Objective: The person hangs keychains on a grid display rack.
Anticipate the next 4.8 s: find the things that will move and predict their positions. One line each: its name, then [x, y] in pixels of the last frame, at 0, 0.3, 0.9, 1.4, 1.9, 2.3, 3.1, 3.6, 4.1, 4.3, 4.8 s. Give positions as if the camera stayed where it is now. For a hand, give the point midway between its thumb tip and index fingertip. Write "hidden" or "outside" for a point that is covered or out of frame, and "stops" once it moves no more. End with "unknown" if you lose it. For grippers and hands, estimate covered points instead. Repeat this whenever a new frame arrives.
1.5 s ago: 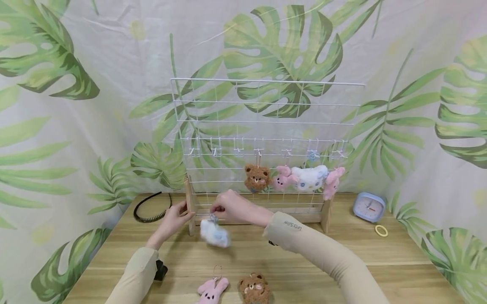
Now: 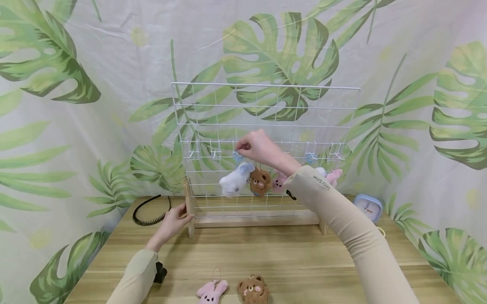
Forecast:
brown bear plush keychain: [253, 291] [253, 291] [253, 291] [253, 291] [254, 292] [254, 292] [253, 265] [235, 224] [216, 194] [213, 190] [209, 181]
right hand: [229, 151] [232, 150] [242, 227] [247, 268] [249, 270] [248, 261] [244, 234] [227, 191] [206, 164] [203, 155] [205, 151]

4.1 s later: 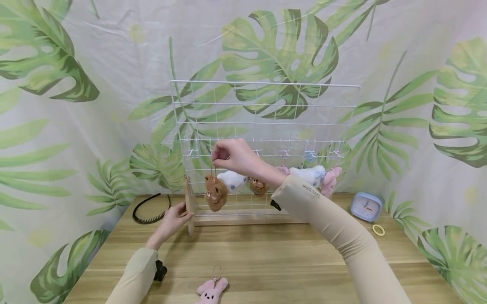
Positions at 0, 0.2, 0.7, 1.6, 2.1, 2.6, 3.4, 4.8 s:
brown bear plush keychain: [215, 193] [213, 188] [208, 180] stops
pink bunny plush keychain: [212, 291] [212, 291] [212, 291] [212, 291] [212, 291] [212, 291] [210, 293] [194, 191]
right hand: [205, 162] [202, 154] [205, 149] [210, 155] [210, 230] [211, 263] [208, 254] [185, 160]

